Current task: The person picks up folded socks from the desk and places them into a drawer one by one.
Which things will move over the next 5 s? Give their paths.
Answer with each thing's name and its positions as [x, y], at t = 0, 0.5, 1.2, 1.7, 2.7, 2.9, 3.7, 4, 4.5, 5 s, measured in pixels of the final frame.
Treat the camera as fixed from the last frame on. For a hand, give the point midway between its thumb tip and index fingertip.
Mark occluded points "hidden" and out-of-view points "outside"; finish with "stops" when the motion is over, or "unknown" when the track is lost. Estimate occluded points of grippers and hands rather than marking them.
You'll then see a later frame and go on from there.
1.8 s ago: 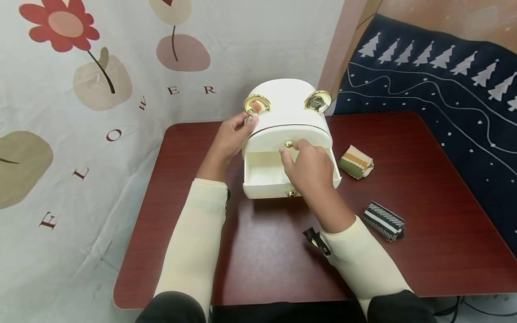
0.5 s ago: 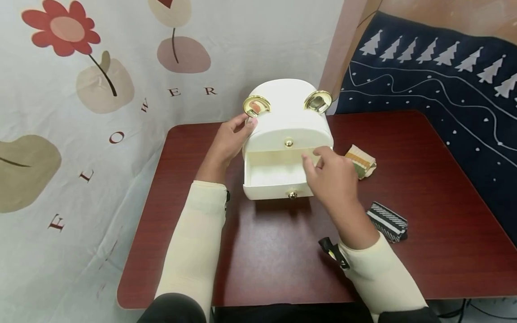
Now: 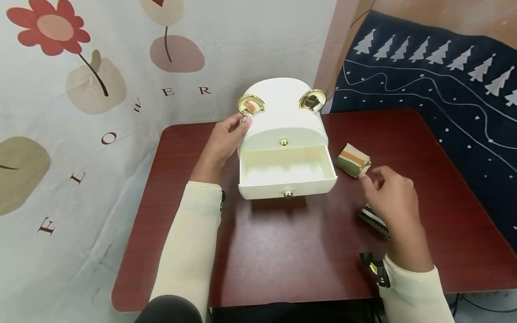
black and white striped folded socks: [375, 220] [380, 219] [380, 216] [375, 207] [371, 161] [361, 155] [298, 159] [289, 165] [278, 173] [280, 174]
right hand: [360, 175] [373, 205] [376, 217] [369, 210] [360, 163] [350, 156] [289, 162] [282, 167] [274, 172] [274, 169]

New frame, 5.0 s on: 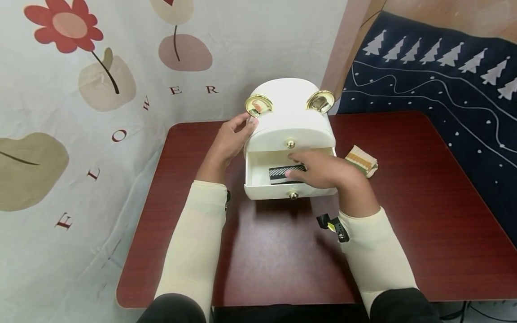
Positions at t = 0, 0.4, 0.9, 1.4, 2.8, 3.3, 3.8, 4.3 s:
white rectangular middle drawer with gold knob: [292, 188] [292, 188] [292, 188] [293, 188] [289, 160] stops
right hand: [281, 170] [291, 163] [288, 194] [285, 197] [282, 166] [281, 161] [280, 170] [280, 179]

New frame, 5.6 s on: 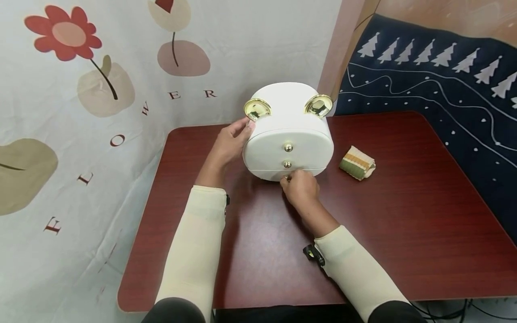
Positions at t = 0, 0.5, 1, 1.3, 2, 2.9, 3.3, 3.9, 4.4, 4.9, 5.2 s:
white curved bottom drawer with gold knob: [285, 175] [285, 175] [285, 176] [286, 175] [287, 175] [288, 183] [289, 189] [291, 193] stops
right hand: [280, 185] [280, 186] [281, 188] [278, 184] [277, 185] [276, 195] [278, 203] [282, 212] [300, 214] [342, 161] [354, 155]

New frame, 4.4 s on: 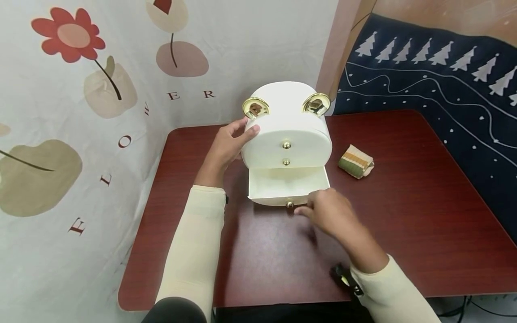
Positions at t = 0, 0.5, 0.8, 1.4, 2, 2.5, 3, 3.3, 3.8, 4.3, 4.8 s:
beige, orange and green folded socks: [356, 162] [356, 162] [353, 161] [353, 165] [350, 167] [352, 167] [348, 164] [325, 171] [295, 182] [284, 185] [282, 184]
right hand: [298, 213] [341, 159] [353, 153] [351, 162] [347, 161] [348, 159] [344, 156] [319, 165] [288, 179] [279, 182] [280, 181]

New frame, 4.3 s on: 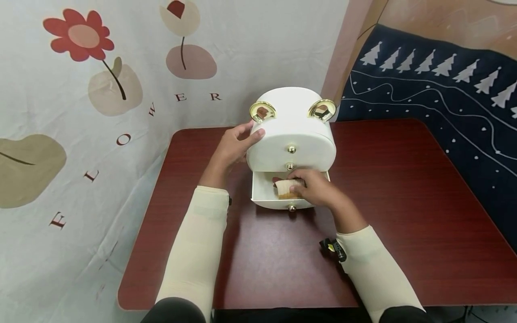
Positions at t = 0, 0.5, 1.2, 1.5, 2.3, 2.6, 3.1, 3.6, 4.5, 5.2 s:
white curved bottom drawer with gold knob: [290, 201] [290, 201] [290, 201] [290, 201] [290, 201] [293, 202] [293, 202] [292, 201] [291, 190] [293, 186]
right hand: [282, 185] [284, 185] [293, 185] [298, 183] [291, 197] [285, 208] [282, 215] [285, 213] [285, 202] [286, 197]

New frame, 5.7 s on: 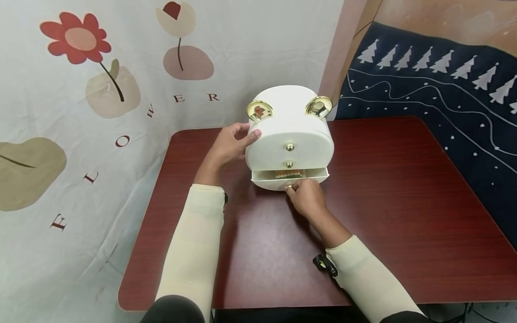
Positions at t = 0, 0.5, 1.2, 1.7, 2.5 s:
left hand: [248, 129] [247, 123] [258, 132] unknown
right hand: [283, 195] [283, 195] [281, 192] [282, 188] [281, 185]

